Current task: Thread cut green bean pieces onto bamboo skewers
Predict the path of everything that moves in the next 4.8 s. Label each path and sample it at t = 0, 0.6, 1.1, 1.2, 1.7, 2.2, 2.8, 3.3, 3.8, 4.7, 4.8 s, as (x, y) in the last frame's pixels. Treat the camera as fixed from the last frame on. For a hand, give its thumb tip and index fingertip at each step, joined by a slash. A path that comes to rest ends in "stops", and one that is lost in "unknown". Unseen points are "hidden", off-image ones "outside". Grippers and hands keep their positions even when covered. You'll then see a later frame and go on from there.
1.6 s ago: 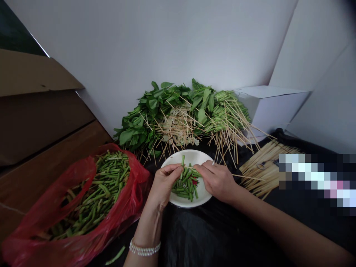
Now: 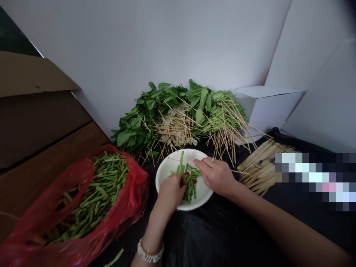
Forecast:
green bean piece: hidden (169, 158) (167, 157) (167, 157) (169, 158) (171, 160) (178, 163) stops
left hand: (183, 186)/(187, 183) (172, 164)/(169, 157) (170, 163)/(166, 157) (171, 163)/(166, 157) (170, 162)/(166, 158) (172, 165)/(169, 162) (178, 167)/(175, 166) (186, 173)/(184, 171) (194, 195)/(189, 192) (171, 163)/(169, 157) (170, 163)/(167, 156)

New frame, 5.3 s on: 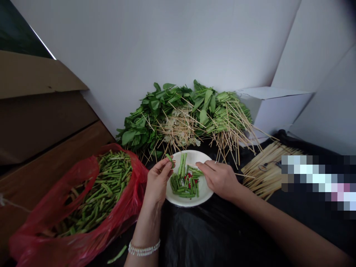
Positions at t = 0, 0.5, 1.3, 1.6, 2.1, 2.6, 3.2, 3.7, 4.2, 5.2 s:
green bean piece: (185, 163) (185, 164) (185, 164) (185, 164) (185, 164) (185, 166) (185, 166) (197, 162) stops
green bean piece: (181, 163) (182, 164) (181, 164) (181, 164) (182, 164) (182, 166) (182, 166) (194, 162) stops
green bean piece: (169, 158) (172, 159) (171, 158) (172, 158) (174, 159) (180, 164) (180, 165) (192, 161) stops
left hand: (174, 163)/(171, 158) (174, 163)/(170, 158) (172, 163)/(170, 159) (173, 163)/(171, 160) (175, 164)/(174, 162) (181, 166)/(179, 166) (184, 167)/(181, 168) (196, 187)/(196, 186) (193, 187)/(190, 189) (172, 162)/(171, 158)
right hand: (206, 169)/(197, 165) (206, 169)/(197, 165) (206, 169)/(198, 165) (205, 170)/(197, 165) (205, 171)/(196, 167) (205, 172)/(196, 169) (204, 174)/(194, 172) (207, 166)/(200, 163) stops

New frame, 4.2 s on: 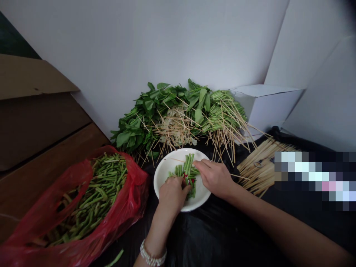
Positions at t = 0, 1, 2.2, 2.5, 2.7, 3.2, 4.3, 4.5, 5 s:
bamboo skewer: (211, 169) (210, 169) (208, 170) (207, 171) (207, 173) (210, 168) (215, 163) (216, 164) (210, 168)
green bean piece: (191, 163) (191, 164) (190, 167) (190, 167) (189, 169) (193, 161) (197, 161) (198, 159) (193, 165)
green bean piece: (189, 163) (189, 163) (187, 167) (187, 167) (186, 169) (190, 161) (195, 160) (196, 158) (190, 165)
green bean piece: (186, 162) (186, 162) (185, 166) (185, 167) (184, 167) (188, 160) (193, 160) (193, 158) (188, 165)
green bean piece: hidden (166, 157) (168, 158) (171, 160) (181, 164) (186, 158) (191, 157) (191, 155) (185, 162)
left hand: (190, 187)/(187, 189) (167, 163)/(166, 159) (170, 164)/(167, 163) (173, 166)/(170, 165) (181, 169)/(178, 169) (179, 171)/(180, 167) (180, 183)/(186, 175) (179, 173)/(181, 167) (169, 164)/(166, 158)
right hand: (201, 168)/(194, 165) (202, 167)/(194, 164) (200, 171)/(192, 167) (201, 171)/(191, 168) (198, 173)/(190, 170) (204, 165)/(196, 161) (203, 162)/(203, 163) (203, 162)/(202, 163) (201, 169)/(196, 168)

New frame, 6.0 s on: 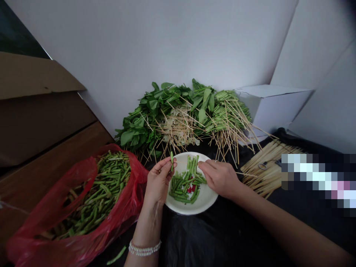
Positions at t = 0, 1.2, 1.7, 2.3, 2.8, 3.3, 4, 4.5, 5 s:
green bean piece: (172, 160) (175, 159) (185, 166) (187, 160) (188, 160) (187, 161) stops
left hand: (173, 163)/(171, 158) (175, 164)/(173, 163) (186, 169)/(184, 168) (184, 185)/(189, 181) (184, 174)/(187, 170) (175, 163)/(173, 158) stops

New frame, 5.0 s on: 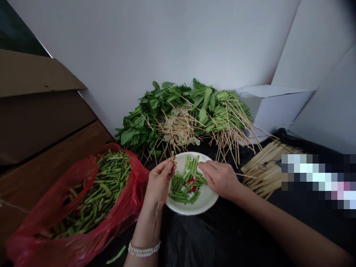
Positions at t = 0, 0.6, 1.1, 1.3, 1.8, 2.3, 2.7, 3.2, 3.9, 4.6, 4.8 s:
green bean piece: (172, 157) (176, 159) (185, 160) stops
left hand: (174, 163)/(173, 159) (177, 165)/(176, 162) (187, 172)/(185, 170) (188, 181)/(189, 179) (187, 183)/(192, 181) (189, 185)/(194, 183) (189, 186)/(195, 184) (186, 182)/(190, 182) (186, 187)/(188, 186) (176, 165)/(173, 160) (171, 163)/(170, 158)

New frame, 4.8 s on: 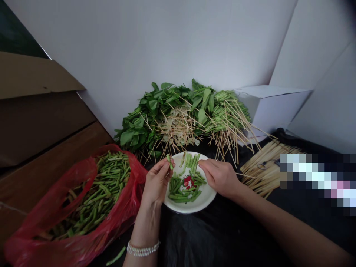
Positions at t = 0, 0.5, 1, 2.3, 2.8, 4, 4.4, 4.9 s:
green bean piece: (169, 159) (172, 162) (171, 160) (181, 160) (181, 160) (179, 163) stops
left hand: (170, 163)/(169, 159) (173, 164)/(172, 159) (172, 163)/(171, 160) (187, 190)/(192, 189) (188, 179)/(191, 176) (173, 163)/(174, 159) (173, 164)/(172, 159) (176, 165)/(174, 161)

